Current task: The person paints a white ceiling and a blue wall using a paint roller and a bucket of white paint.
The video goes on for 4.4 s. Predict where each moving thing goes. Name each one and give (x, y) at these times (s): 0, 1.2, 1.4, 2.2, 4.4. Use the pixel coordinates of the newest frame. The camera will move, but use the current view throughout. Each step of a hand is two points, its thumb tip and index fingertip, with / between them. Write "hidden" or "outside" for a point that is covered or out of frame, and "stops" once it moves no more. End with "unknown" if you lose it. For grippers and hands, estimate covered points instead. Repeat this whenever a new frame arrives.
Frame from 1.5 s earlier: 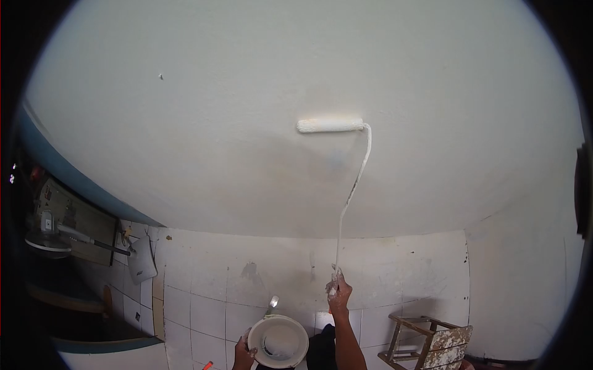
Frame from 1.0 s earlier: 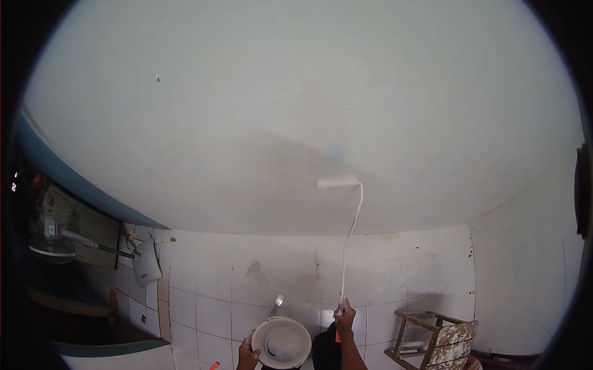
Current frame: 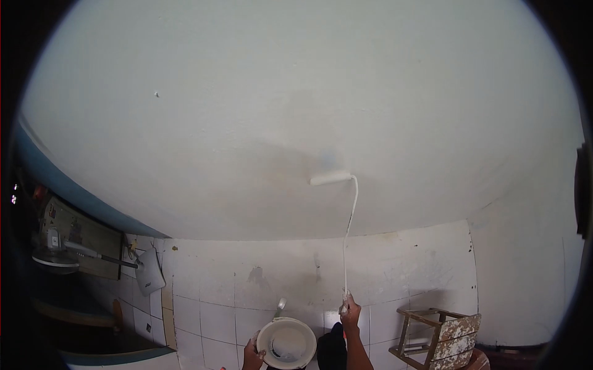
long-handled paint roller: (347, 235) (343, 222) (343, 196) (379, 327) hidden
small paint bucket: (286, 343) (288, 347) (287, 347) (301, 326) hidden
left hand: (265, 352)/(260, 336) (268, 356)/(265, 339) (266, 355)/(261, 336) (275, 334)/(267, 314) unknown
right hand: (344, 299)/(345, 291) (337, 291)/(338, 281) (335, 274)/(337, 262) outside unknown

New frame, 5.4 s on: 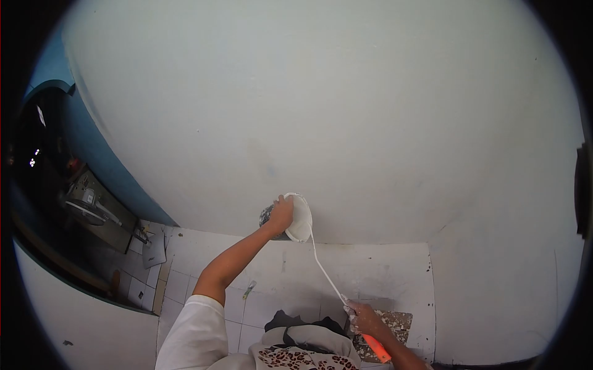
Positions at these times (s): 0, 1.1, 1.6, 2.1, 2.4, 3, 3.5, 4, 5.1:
long-handled paint roller: (318, 262) (311, 272) (317, 272) (320, 276) (320, 277) (330, 275) (335, 272) (335, 268) (349, 271)
small paint bucket: (289, 219) (283, 234) (290, 236) (291, 239) (291, 242) (297, 242) (301, 245) (301, 244) (299, 238)
left hand: (287, 213)/(289, 198) (282, 222)/(279, 209) (287, 224)/(285, 214) (287, 225)/(286, 217) (286, 230)/(285, 224) (288, 229)/(289, 222) (286, 235)/(291, 222) (285, 235)/(288, 220) (279, 234)/(282, 218)
right hand: (353, 320)/(341, 300) (335, 324)/(330, 310) (342, 326)/(339, 315) (350, 331)/(346, 320) (349, 337)/(346, 323) (358, 336)/(356, 324) (370, 331)/(365, 318) (370, 330)/(365, 315) (383, 333)/(379, 320)

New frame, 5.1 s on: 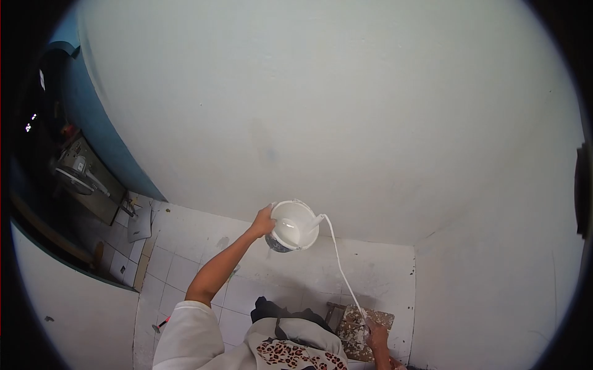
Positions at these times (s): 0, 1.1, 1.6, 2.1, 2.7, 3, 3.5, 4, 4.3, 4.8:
long-handled paint roller: (339, 265) (333, 260) (339, 261) (343, 267) (342, 263) (349, 266) (353, 267) (350, 263) (357, 266) (355, 266)
small paint bucket: (293, 226) (299, 229) (300, 228) (300, 227) (303, 233) (300, 226) (304, 228) (307, 235) (305, 227) (305, 230)
left hand: (273, 220)/(277, 204) (278, 221)/(287, 203) (277, 218)/(285, 201) (278, 219)/(286, 201) (281, 222)/(292, 205) (279, 219)/(289, 202) (282, 220)/(294, 203) (289, 222)/(302, 207) stops
right hand: (367, 332)/(365, 318) (364, 328)/(362, 313) (365, 330)/(364, 315) (370, 333)/(368, 319) (373, 330)/(370, 317) (377, 332)/(375, 320) (379, 330)/(377, 320) stops

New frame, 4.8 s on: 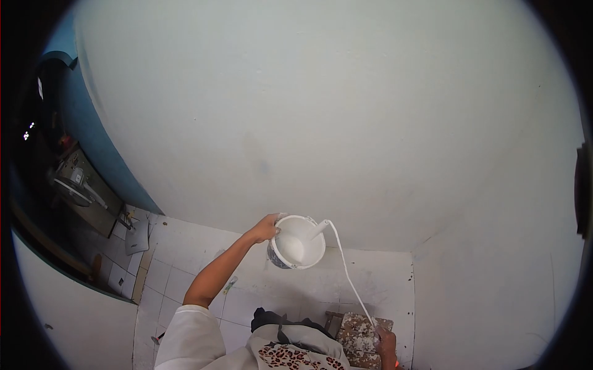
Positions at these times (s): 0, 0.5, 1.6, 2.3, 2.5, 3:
long-handled paint roller: (347, 276) (348, 276) (345, 281) (335, 264) (335, 266) (347, 280)
small paint bucket: (296, 242) (295, 239) (294, 227) (301, 239) (301, 241) (298, 230)
left hand: (279, 233)/(290, 218) (276, 231)/(283, 215) (278, 222)/(276, 205) (284, 228)/(293, 213) (286, 230)/(296, 214) (281, 221)/(285, 203)
right hand: (377, 337)/(374, 328) (378, 334)/(374, 324) (373, 339)/(370, 332) (367, 328)/(366, 322) (366, 329)/(365, 322) (370, 340)/(367, 332)

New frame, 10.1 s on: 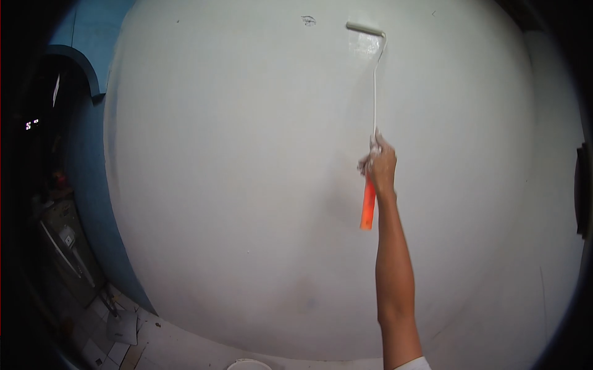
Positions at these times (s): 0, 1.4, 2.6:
long-handled paint roller: (375, 106) (347, 226) (335, 262)
small paint bucket: (248, 365) outside outside
right hand: (375, 148)/(371, 134) (335, 296)/(337, 280) (322, 324)/(325, 311)

